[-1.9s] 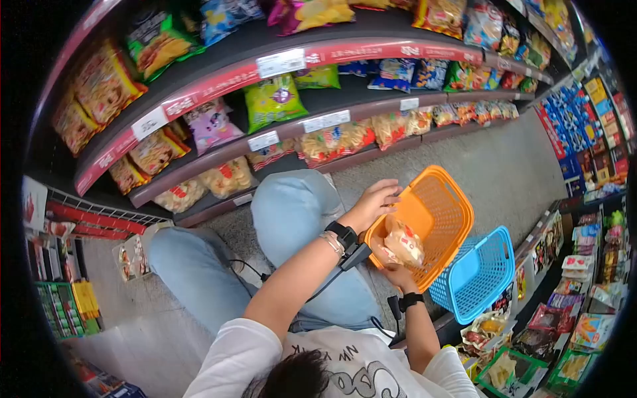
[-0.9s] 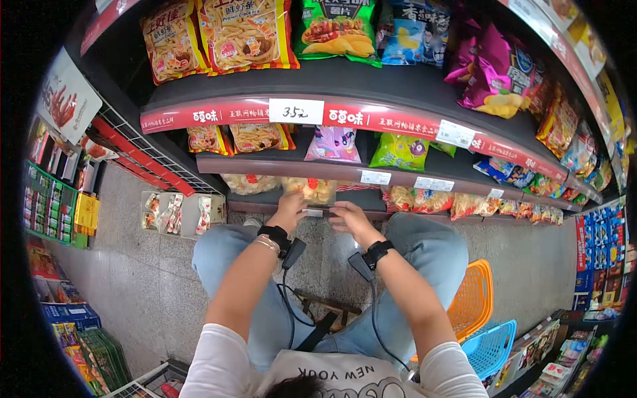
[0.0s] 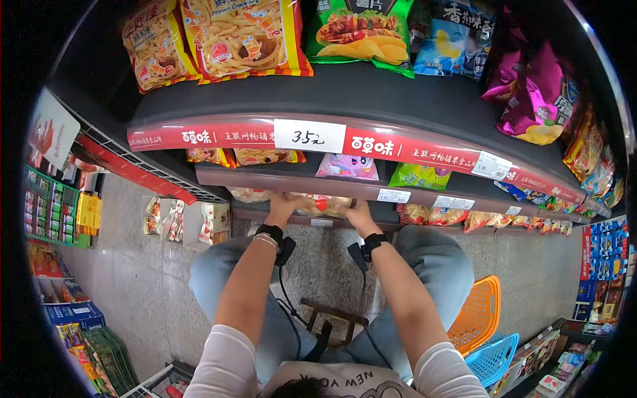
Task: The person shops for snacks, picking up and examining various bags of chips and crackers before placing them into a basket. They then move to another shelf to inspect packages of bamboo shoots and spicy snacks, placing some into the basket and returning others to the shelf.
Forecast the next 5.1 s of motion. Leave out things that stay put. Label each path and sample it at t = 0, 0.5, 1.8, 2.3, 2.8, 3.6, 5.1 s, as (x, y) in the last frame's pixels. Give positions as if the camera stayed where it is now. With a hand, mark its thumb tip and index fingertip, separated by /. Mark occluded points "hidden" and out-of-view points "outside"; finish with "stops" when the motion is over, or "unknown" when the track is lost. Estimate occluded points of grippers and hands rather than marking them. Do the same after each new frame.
clear bag of pale round crackers: (320, 205) (318, 224) (367, 250) (360, 251) (362, 251) (350, 252) (454, 297)
left hand: (304, 199)/(296, 187) (300, 238)/(295, 223) (344, 283)/(341, 255) (341, 281)/(339, 256) (355, 288)/(337, 248) (333, 271)/(337, 256) (444, 350)/(448, 294)
right hand: (335, 206)/(340, 192) (341, 243)/(348, 219) (384, 280)/(389, 258) (380, 285)/(379, 261) (365, 279)/(379, 260) (381, 273)/(393, 253) (470, 353)/(485, 316)

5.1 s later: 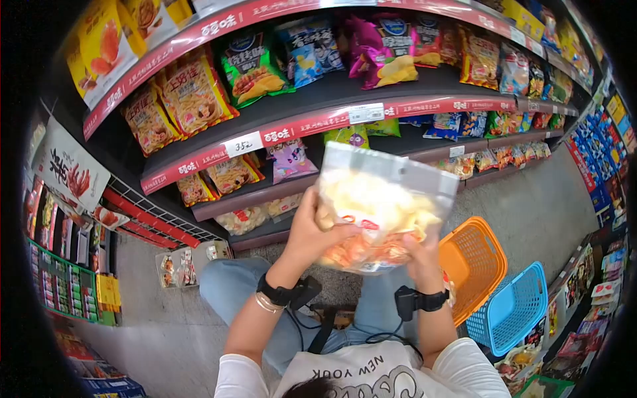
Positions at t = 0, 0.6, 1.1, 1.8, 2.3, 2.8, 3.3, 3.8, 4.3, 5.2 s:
clear bag of pale round crackers: (380, 210) (468, 266) (445, 279) (451, 272) (456, 271) stops
left hand: (359, 229)/(336, 186) (472, 262)/(473, 232) (469, 263)/(464, 249) (466, 238)/(464, 234) (437, 213)/(441, 206) (318, 241)/(320, 239) (330, 247)/(332, 247) (347, 234)/(350, 232) (357, 239)/(360, 237) (334, 167)/(321, 151)
right hand: (403, 236)/(409, 208) (486, 281)/(494, 272) (469, 285)/(479, 277) (475, 278)/(469, 279) (450, 214)/(443, 217) (342, 247)/(340, 246) (343, 254)/(341, 253) (352, 247)/(350, 247) (365, 249)/(362, 249) (368, 143)/(374, 136)

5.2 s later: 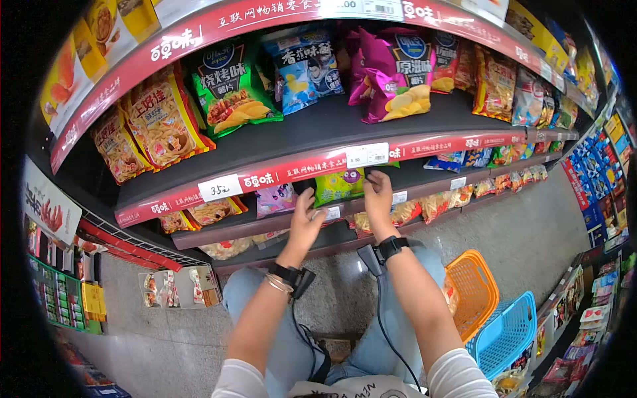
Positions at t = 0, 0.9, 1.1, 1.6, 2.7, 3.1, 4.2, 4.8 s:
green bag of onion rings: (339, 186) (338, 206) (333, 229) (333, 259) (335, 235) (323, 246) (480, 287) (479, 295)
left hand: (325, 210)/(311, 190) (335, 227)/(313, 203) (333, 246)/(316, 224) (327, 273)/(322, 252) (341, 276)/(324, 242) (323, 258)/(309, 242) (458, 310)/(459, 264) (472, 302)/(472, 290)
right hand: (365, 181)/(372, 172) (345, 212)/(352, 199) (345, 238)/(351, 219) (339, 273)/(337, 254) (341, 266)/(347, 237) (348, 255)/(350, 238) (479, 322)/(499, 286) (480, 308)/(487, 301)

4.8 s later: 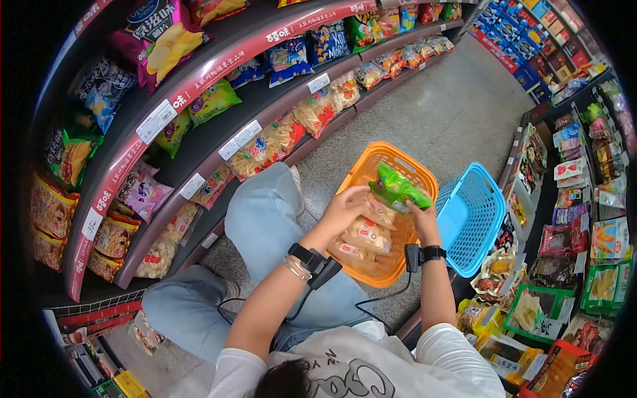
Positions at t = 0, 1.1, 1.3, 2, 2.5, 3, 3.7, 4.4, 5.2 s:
lilac bag of corn sticks: (143, 192) (143, 192) (143, 192) (144, 199) (143, 210) (178, 232) (171, 229) (168, 231) (157, 232)
left hand: (371, 204)/(369, 189) (278, 172)/(287, 157) (182, 186)/(186, 171) (128, 198)/(125, 198) (128, 215)/(127, 215) (172, 244)/(169, 230) (170, 241)/(170, 229) (168, 240)/(168, 229) (170, 239)/(152, 232)
right hand: (406, 203)/(412, 192) (330, 182)/(317, 170) (223, 193)/(211, 182) (138, 194)/(136, 175) (141, 211)/(142, 186) (182, 249)/(177, 216) (181, 245)/(178, 224) (182, 244)/(179, 228) (182, 239)/(177, 213)

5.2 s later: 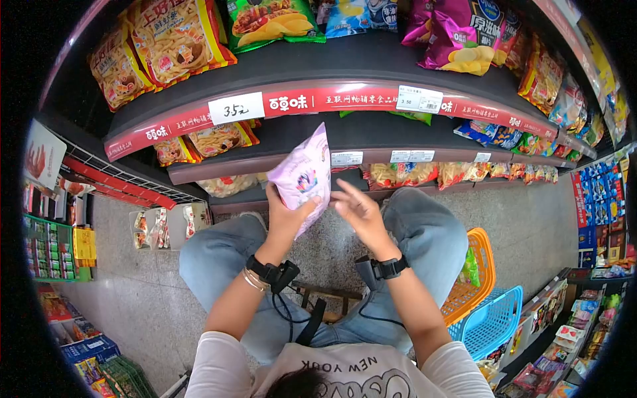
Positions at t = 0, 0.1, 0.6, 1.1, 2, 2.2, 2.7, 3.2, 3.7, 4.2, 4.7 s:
lilac bag of corn sticks: (304, 180) (307, 181) (333, 188) (406, 232) (487, 289) (481, 269) (465, 255) stops
left hand: (318, 201)/(290, 174) (318, 198)/(305, 176) (329, 197)/(322, 180) (390, 252)/(375, 214) (472, 295)/(474, 283) (480, 295)/(480, 285) (480, 287)/(479, 282) (475, 278)/(474, 277) (453, 259)/(456, 253) (289, 159)/(292, 150) (277, 112)/(272, 112)
right hand: (335, 211)/(340, 181) (339, 206)/(351, 176) (344, 211)/(352, 181) (415, 264)/(423, 223) (474, 299)/(489, 290) (474, 283)/(484, 279) (462, 264)/(466, 262) (461, 267)/(460, 266) (455, 259)/(449, 251) (310, 165)/(306, 161) (309, 110)/(310, 110)

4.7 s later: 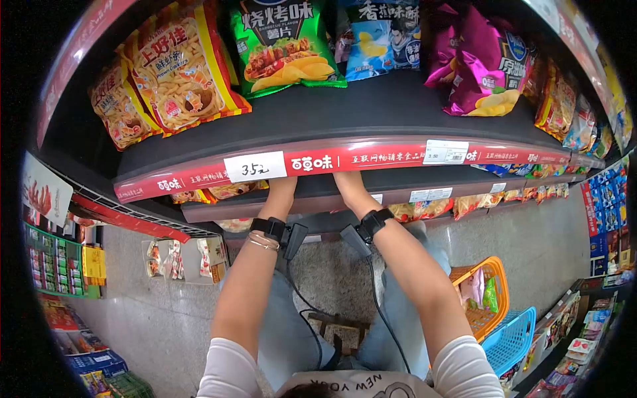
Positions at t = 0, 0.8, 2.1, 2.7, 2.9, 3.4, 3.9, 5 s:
lilac bag of corn sticks: hidden (327, 176) (351, 250) (341, 253) (349, 243) (320, 252) (342, 255) (359, 271)
left hand: (295, 157)/(289, 155) (309, 170)/(304, 163) (345, 272)/(339, 260) (337, 269)/(332, 257) (332, 262)/(313, 249) (333, 267)/(320, 250) (348, 280)/(334, 255) (345, 278)/(335, 251)
right hand: (328, 155)/(329, 154) (331, 167)/(335, 154) (350, 280)/(349, 256) (342, 283)/(342, 257) (346, 272)/(354, 245) (349, 271)/(350, 252) (347, 285)/(355, 249) (356, 305)/(349, 279)

